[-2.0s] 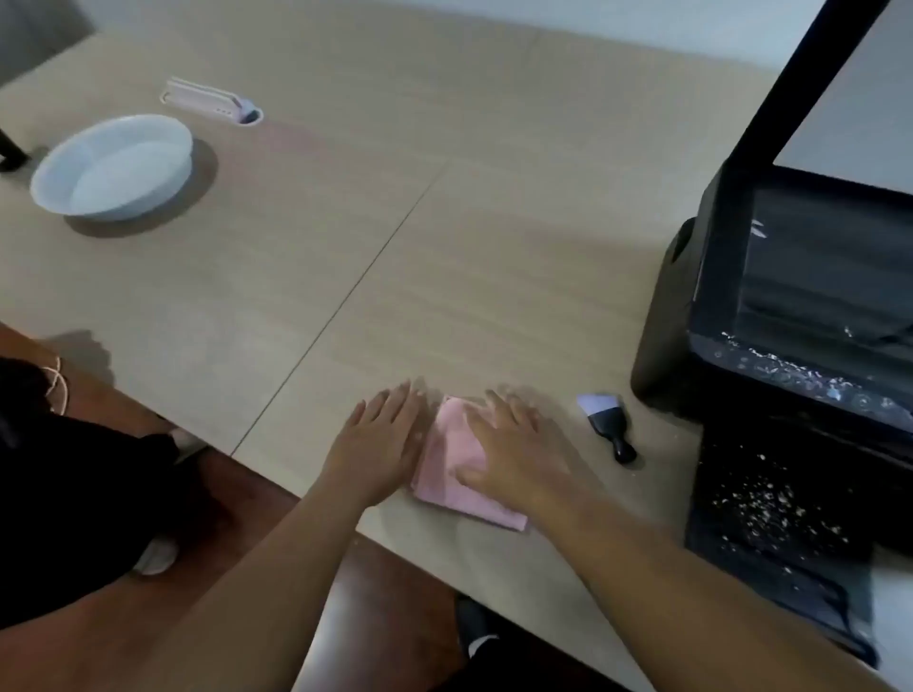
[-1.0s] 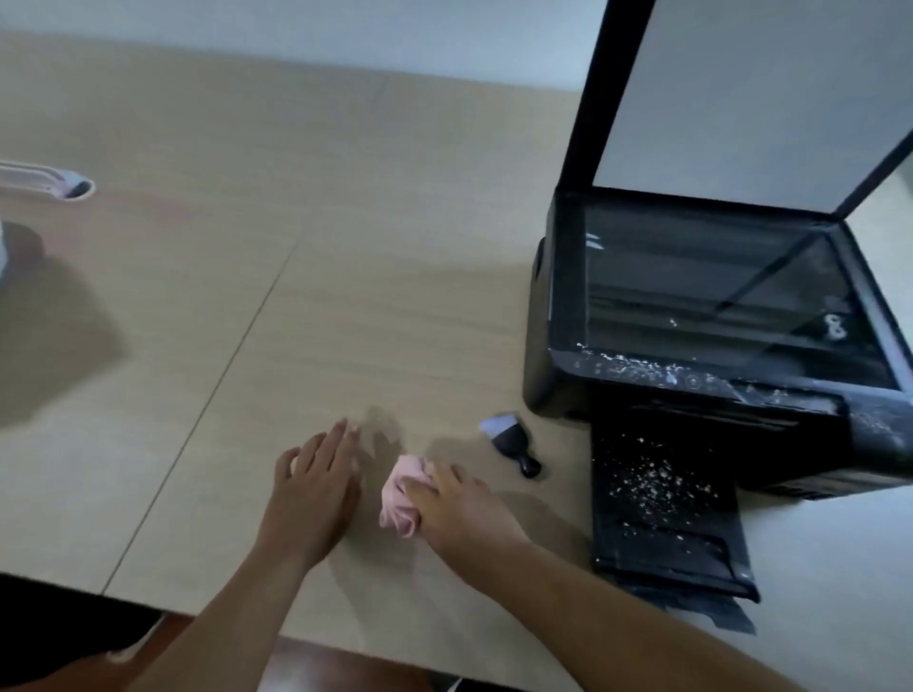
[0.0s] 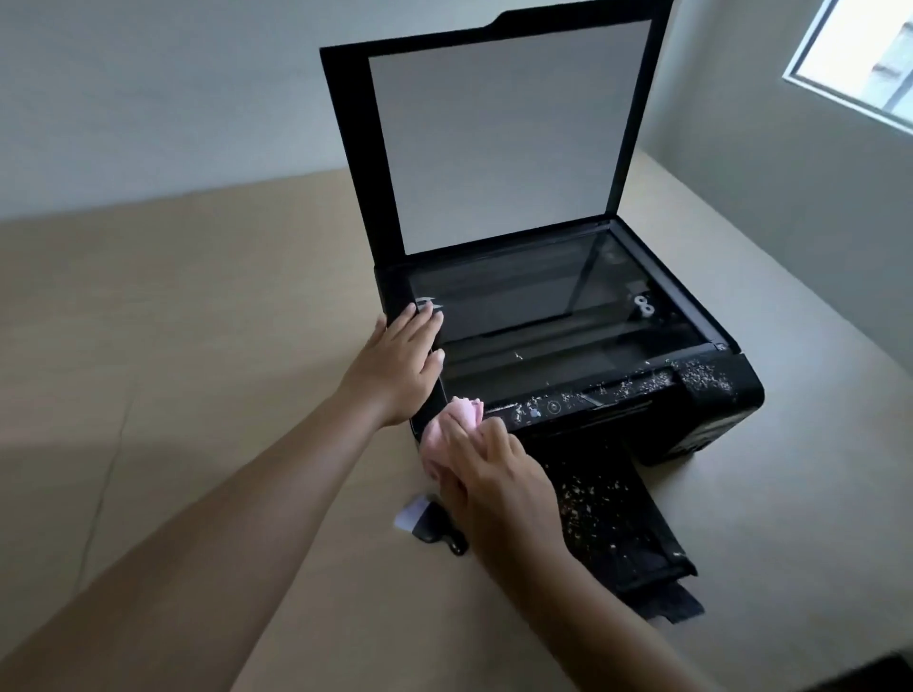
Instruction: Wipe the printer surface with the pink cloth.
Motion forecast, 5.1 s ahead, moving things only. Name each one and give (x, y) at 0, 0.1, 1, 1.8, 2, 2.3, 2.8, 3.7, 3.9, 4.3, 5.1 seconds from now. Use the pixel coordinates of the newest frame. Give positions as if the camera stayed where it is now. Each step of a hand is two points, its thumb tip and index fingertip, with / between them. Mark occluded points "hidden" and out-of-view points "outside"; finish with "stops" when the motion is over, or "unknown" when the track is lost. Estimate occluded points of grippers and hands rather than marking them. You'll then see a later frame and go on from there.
pink cloth: (451, 432) (462, 434) (551, 416) (561, 392) (550, 404) (543, 398) (542, 395) (599, 389) (616, 391) (651, 396) (589, 452)
left hand: (436, 346)/(435, 307) (441, 344)/(433, 303) (451, 338)/(434, 301) (454, 337)/(439, 299) (453, 337)/(439, 300) (454, 338)/(440, 301) (454, 338)/(439, 301) (498, 330)/(463, 300) (470, 323)/(457, 299) (504, 335)/(465, 302) (553, 390)/(534, 339)
right hand: (446, 473)/(453, 425) (470, 468)/(470, 418) (544, 443)/(547, 395) (539, 415)/(554, 391) (539, 424)/(545, 395) (543, 419)/(530, 397) (535, 408)/(524, 384) (591, 406)/(584, 374) (612, 411)/(600, 374) (648, 411)/(637, 378) (594, 423)/(585, 394)

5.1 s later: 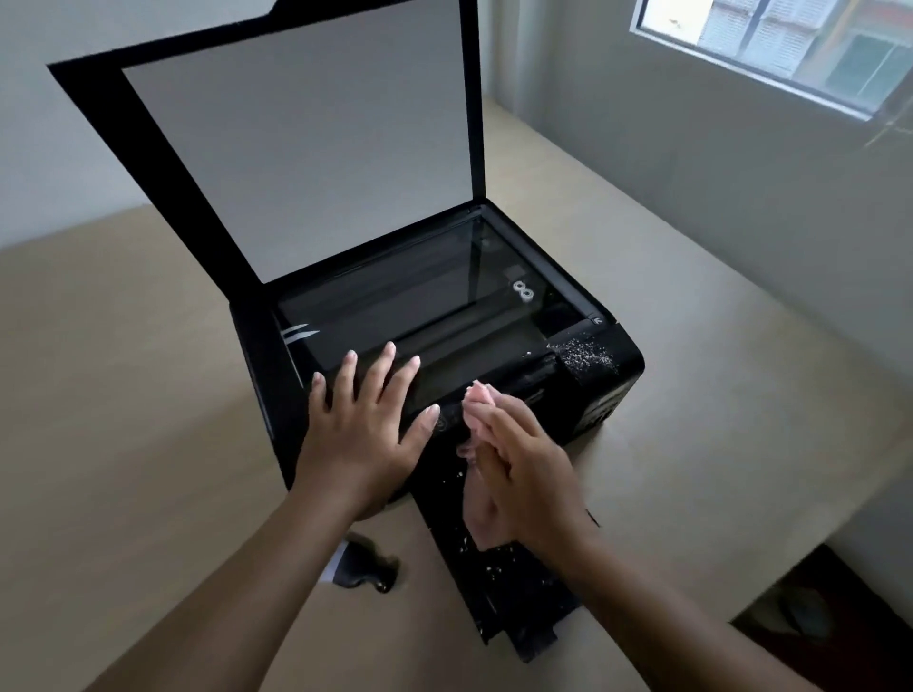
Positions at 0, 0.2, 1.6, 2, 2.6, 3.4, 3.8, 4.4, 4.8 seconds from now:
pink cloth: (481, 464) (547, 424) (489, 393) (473, 437) (596, 380) (565, 413) (519, 448) (481, 428) (444, 448)
left hand: (430, 408)/(410, 353) (424, 407)/(412, 359) (421, 411)/(406, 368) (429, 409)/(411, 365) (426, 410)/(411, 365) (427, 407)/(411, 363) (427, 408)/(413, 364) (321, 393)/(324, 352) (317, 375)/(329, 338)
right hand: (481, 432)/(468, 402) (546, 379)/(535, 349) (475, 426)/(474, 381) (478, 431)/(442, 407) (598, 335)/(593, 309) (554, 386)/(539, 364) (489, 404)/(478, 392) (413, 426)/(404, 404) (395, 456)/(387, 420)

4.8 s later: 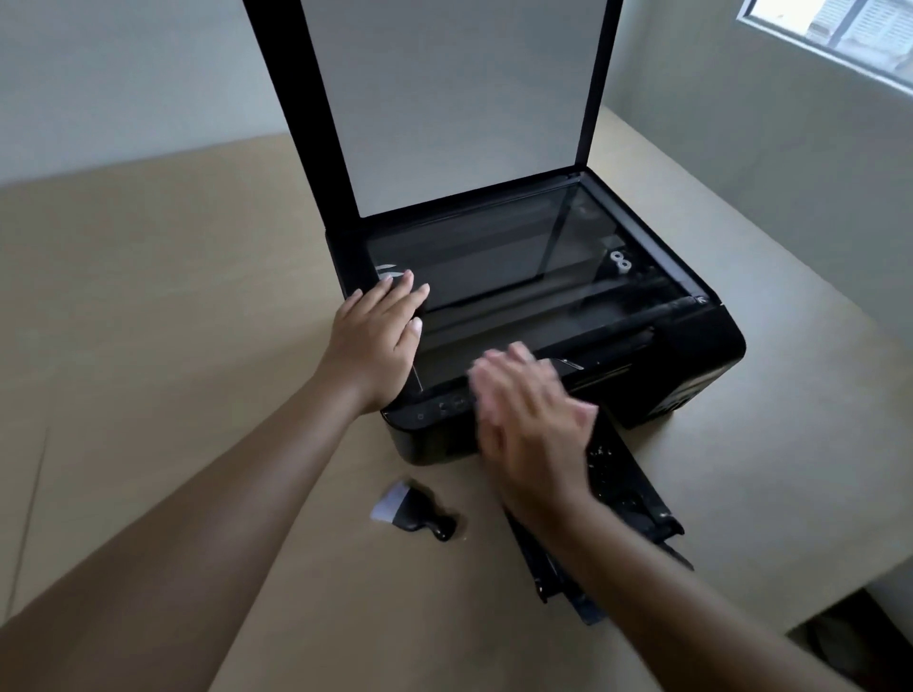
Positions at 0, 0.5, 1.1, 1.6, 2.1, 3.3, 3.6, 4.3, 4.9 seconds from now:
pink cloth: (539, 399) (533, 395) (584, 396) (678, 308) (716, 360) (693, 377) (690, 378) (625, 400) (595, 393)
left hand: (411, 314)/(423, 280) (410, 314)/(420, 285) (415, 314)/(418, 283) (531, 403)/(492, 315) (531, 407)/(490, 322) (534, 402)/(495, 309) (533, 402)/(495, 310) (532, 400)/(493, 305) (489, 349)/(485, 315)
right hand: (489, 400)/(481, 366) (482, 391)/(478, 360) (568, 386)/(565, 352) (643, 337)/(649, 303) (690, 310)/(670, 289) (668, 331)/(658, 323) (662, 330)/(662, 320) (619, 361)/(607, 351) (601, 341)/(588, 333)

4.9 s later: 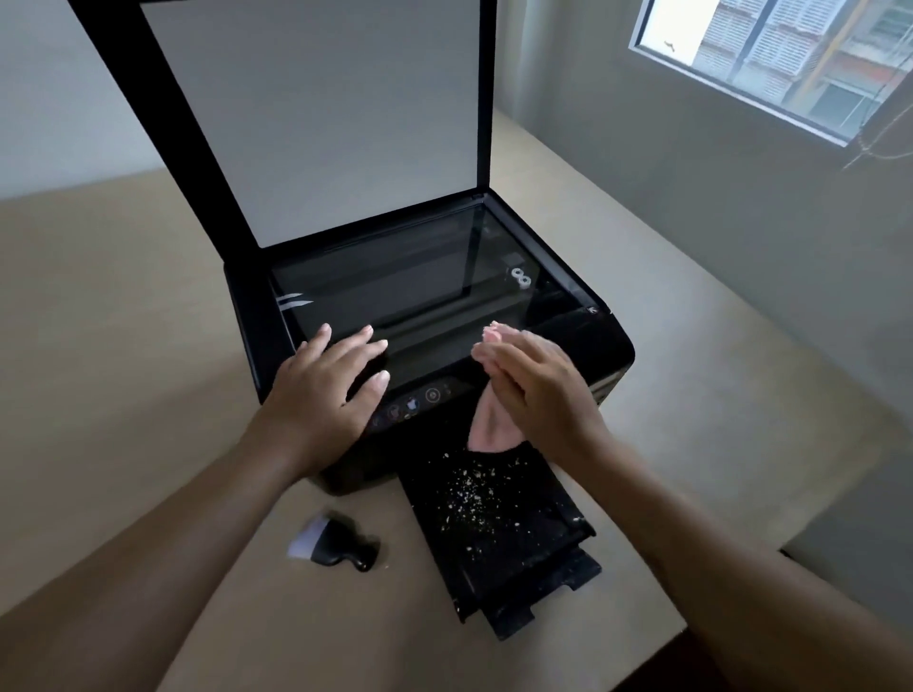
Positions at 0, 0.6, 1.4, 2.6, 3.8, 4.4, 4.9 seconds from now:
pink cloth: (495, 407) (395, 428) (530, 360) (488, 383) (409, 443) (473, 403) (469, 404)
left hand: (381, 373)/(384, 338) (297, 342)/(325, 319) (324, 333)/(329, 305) (445, 388)/(415, 323) (434, 372)/(416, 326) (438, 365)/(422, 321) (437, 363)/(421, 321)
right hand: (496, 356)/(486, 349) (382, 393)/(379, 379) (550, 315)/(549, 299) (513, 375)/(546, 378) (449, 416)/(491, 407) (504, 384)/(533, 383) (496, 386)/(534, 383)

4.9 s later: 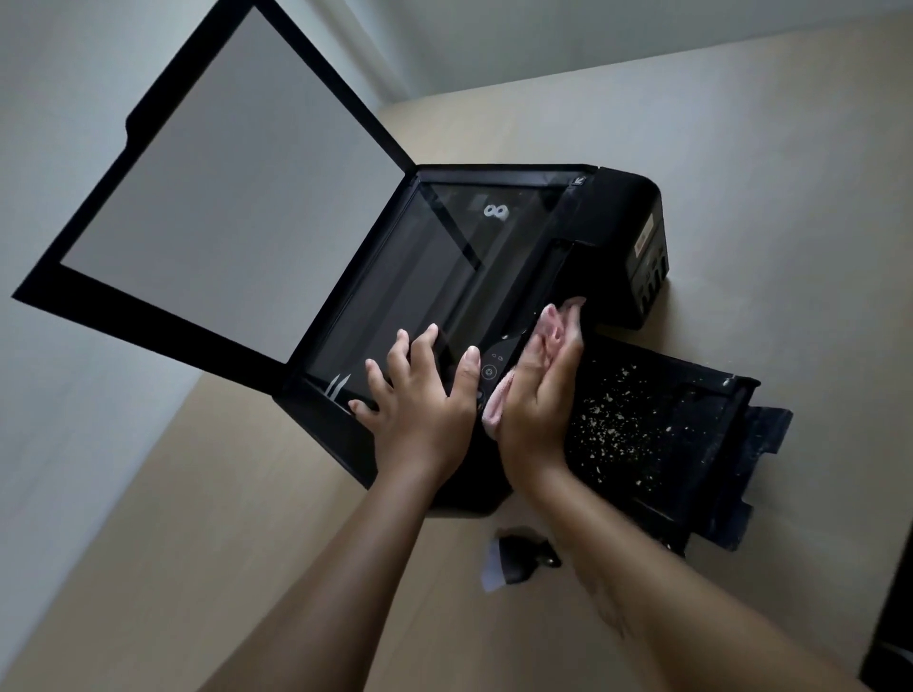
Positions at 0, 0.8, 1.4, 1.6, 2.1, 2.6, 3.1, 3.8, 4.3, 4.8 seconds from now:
pink cloth: (528, 364) (511, 375) (573, 323) (536, 332) (558, 317) (603, 314) (688, 287) (606, 188) (602, 221) (659, 253)
left hand: (470, 351)/(435, 326) (459, 357)/(432, 329) (471, 354)/(430, 328) (490, 364)/(428, 326) (502, 378)/(423, 330) (504, 382)/(421, 332) (508, 381)/(423, 333) (521, 363)/(432, 332) stops
right hand: (536, 330)/(575, 299) (505, 356)/(501, 327) (557, 293)/(581, 273) (525, 300)/(546, 280) (551, 269)/(558, 262) (628, 295)/(600, 304) (677, 241)/(678, 244) (597, 234)/(569, 225) (610, 263)/(577, 253) (645, 319)/(595, 328)

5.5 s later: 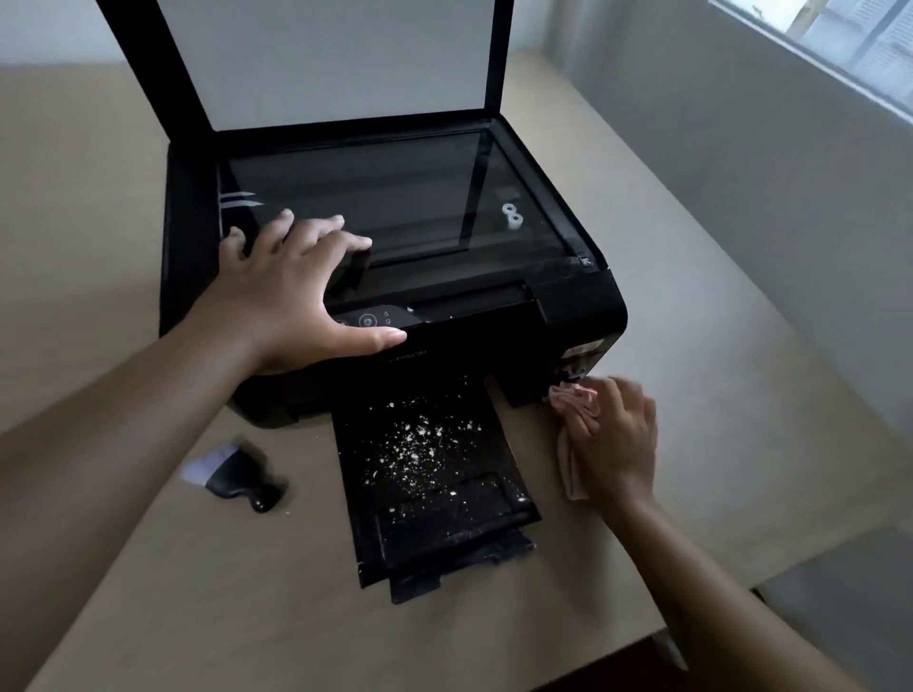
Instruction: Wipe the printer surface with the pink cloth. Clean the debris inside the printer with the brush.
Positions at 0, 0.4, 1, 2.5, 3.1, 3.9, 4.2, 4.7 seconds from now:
pink cloth: (573, 424) (567, 398) (349, 499) (120, 599) stops
small black brush with white bristles: (234, 474) (234, 474) (234, 474) (484, 387) (324, 419) (367, 448) (494, 408) (408, 434)
left hand: (401, 338)/(367, 241) (403, 336)/(370, 240) (151, 487)/(119, 434) (328, 284)/(323, 228) (336, 282)/(327, 230) stops
right hand: (559, 401)/(578, 391) (599, 361)/(592, 358) (350, 436)/(357, 412) (487, 390)/(491, 383) (316, 406)/(342, 431) (373, 431)/(386, 465) (495, 410)/(507, 421) (428, 418)/(431, 445)

